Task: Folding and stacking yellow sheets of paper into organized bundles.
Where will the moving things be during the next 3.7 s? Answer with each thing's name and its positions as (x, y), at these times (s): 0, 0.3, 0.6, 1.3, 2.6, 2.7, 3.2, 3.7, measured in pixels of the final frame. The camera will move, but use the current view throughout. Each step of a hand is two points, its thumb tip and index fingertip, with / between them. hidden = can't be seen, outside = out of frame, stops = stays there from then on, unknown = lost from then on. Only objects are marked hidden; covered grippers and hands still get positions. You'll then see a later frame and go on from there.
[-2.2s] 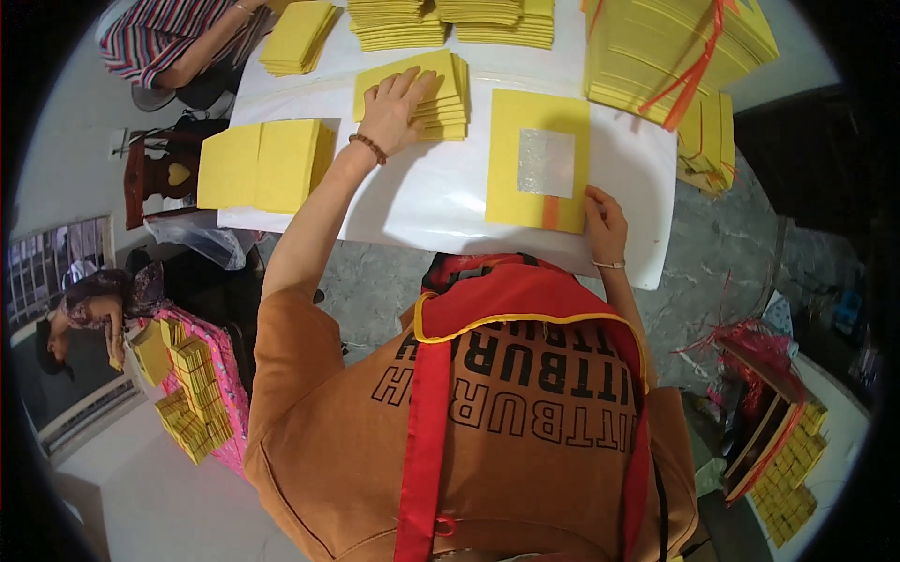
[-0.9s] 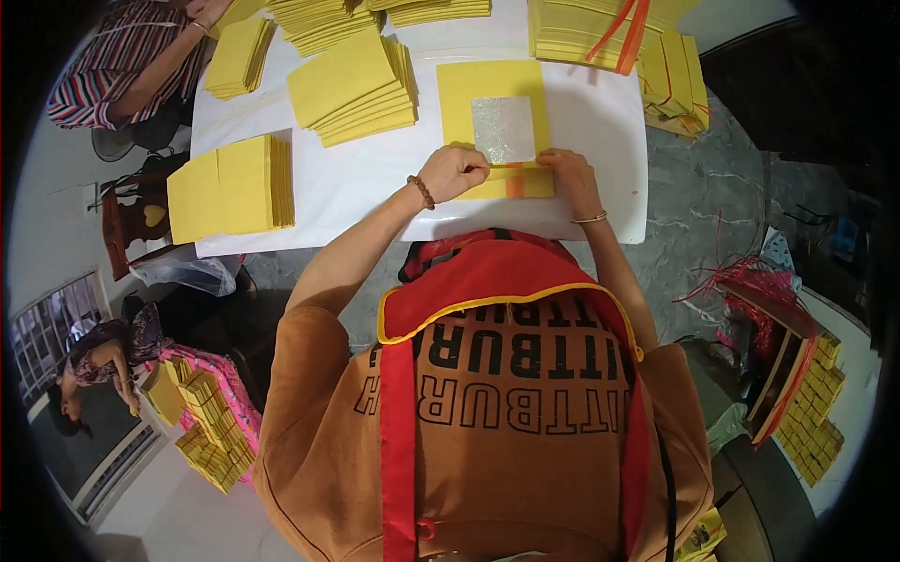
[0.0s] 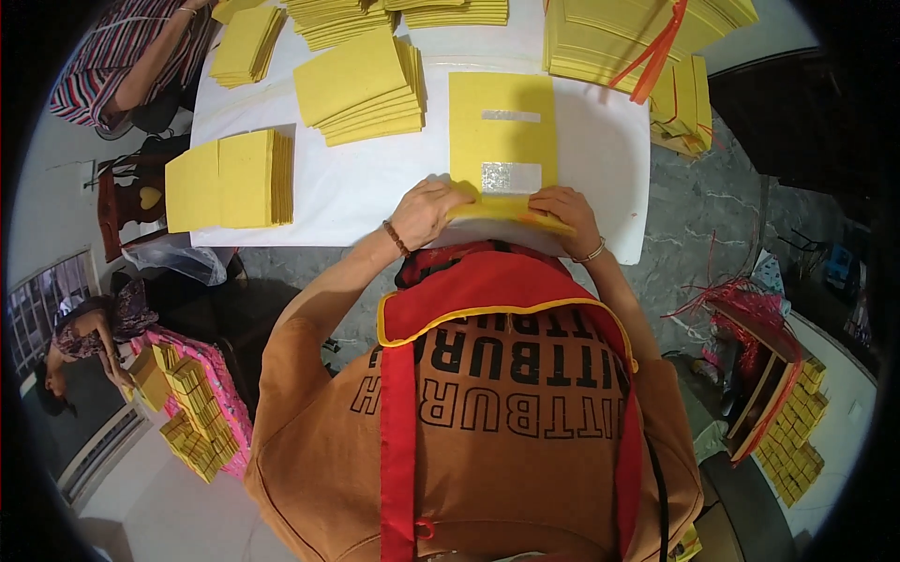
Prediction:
yellow paper sheets with silver square: (506, 177) (506, 160) (506, 158) (504, 156) (503, 159) (505, 156) (355, 76) (361, 79)
left hand: (453, 212)/(469, 205) (465, 166)/(460, 166) (467, 156)/(454, 158) (482, 147)/(467, 119) (500, 183)/(512, 156) (504, 179)/(515, 154) (346, 89)/(352, 62) (362, 116)/(369, 77)
right hand: (536, 219)/(530, 202) (533, 183)/(541, 161) (538, 177)/(551, 148) (536, 173)/(548, 147) (539, 196)/(557, 156) (562, 188)/(578, 155) (563, 184)/(573, 157) (566, 181)/(568, 160)

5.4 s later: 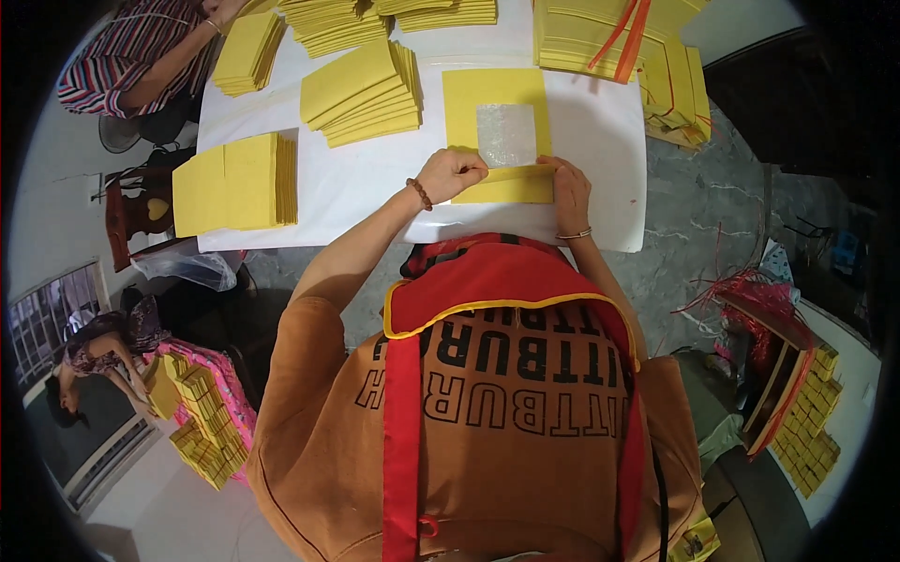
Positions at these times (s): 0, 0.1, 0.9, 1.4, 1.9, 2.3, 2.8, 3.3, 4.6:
yellow paper sheets with silver square: (498, 133) (496, 132) (494, 128) (498, 124) (495, 127) (498, 169) (499, 143) stops
left hand: (482, 174)/(480, 174) (483, 172)/(483, 173) (492, 207)/(504, 183) (493, 182)/(494, 174) (446, 171)/(468, 154) (447, 197)/(469, 186) (462, 157)/(453, 148) (462, 150)/(449, 151) (503, 186)/(515, 152)
right hand: (562, 170)/(546, 162) (563, 169)/(547, 161) (554, 169)/(546, 159) (547, 172)/(549, 160) (541, 175)/(547, 161) (538, 215)/(532, 188) (533, 169)/(550, 144) (531, 161)/(544, 137) (525, 181)/(533, 149)

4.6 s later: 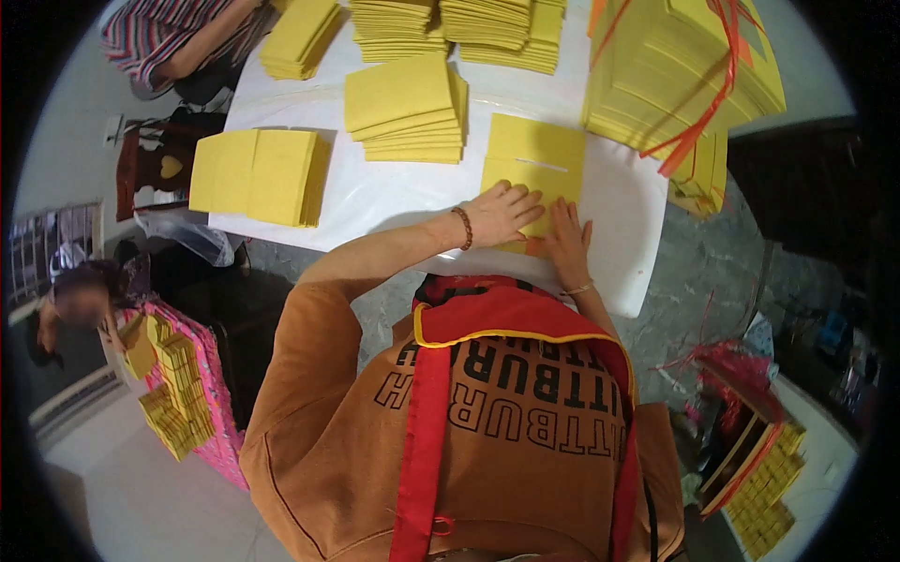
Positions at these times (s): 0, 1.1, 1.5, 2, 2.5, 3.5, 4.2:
yellow paper sheets with silver square: (533, 200) (405, 102) (402, 98) (391, 97) stops
yellow paper sheets with silver square: (536, 145) (536, 145) (536, 145) (536, 145) (536, 145) (530, 207) (532, 204)
left hand: (522, 236)/(540, 206) (412, 140)/(417, 102) (408, 140)/(415, 97) (501, 258)/(523, 230) (506, 251)/(508, 195) (476, 264)/(505, 224) (495, 209)/(487, 195)
right hand: (543, 234)/(557, 205) (612, 220)/(609, 206) (604, 216)/(603, 202) (565, 225)/(565, 209) (585, 211)/(585, 197) (567, 250)/(565, 242) (562, 224)/(585, 201)

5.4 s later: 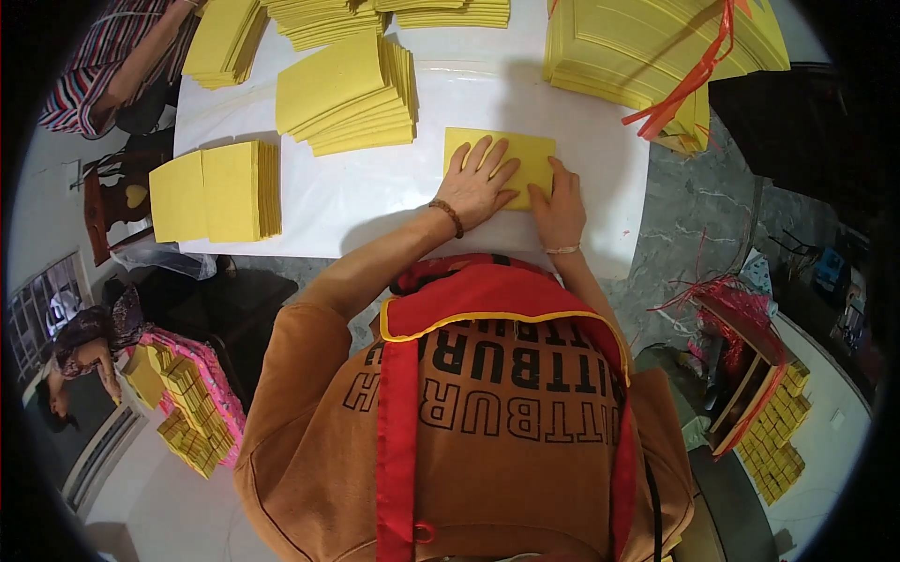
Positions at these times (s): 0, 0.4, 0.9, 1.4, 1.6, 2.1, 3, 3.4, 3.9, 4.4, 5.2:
yellow paper sheets with silver square: (501, 169) (501, 162) (496, 168) (348, 50) (342, 74) hidden hidden hidden hidden hidden hidden
stack of folded yellow papers: (349, 100) (349, 100) (349, 100) (349, 100) (349, 100) (359, 98) (432, 122) (462, 145) (476, 130) (477, 108) (489, 118)
left hand: (511, 194)/(516, 162) (498, 184)/(505, 158) (489, 204)/(506, 182) (327, 85)/(331, 49) (329, 95)/(339, 66) (321, 95)/(313, 102) (400, 149)/(373, 94) (435, 196)/(398, 102) (443, 170)/(421, 107) (482, 164)/(385, 84) (483, 155)/(441, 82)
right hand: (531, 186)/(552, 158) (505, 197)/(517, 165) (517, 194)/(526, 166) (566, 162)/(563, 149) (470, 104)/(468, 98) (385, 75)/(416, 60) (480, 165)/(500, 68) (497, 195)/(520, 99) (501, 164)/(511, 112) (508, 159)/(508, 126) (499, 151)/(506, 95)

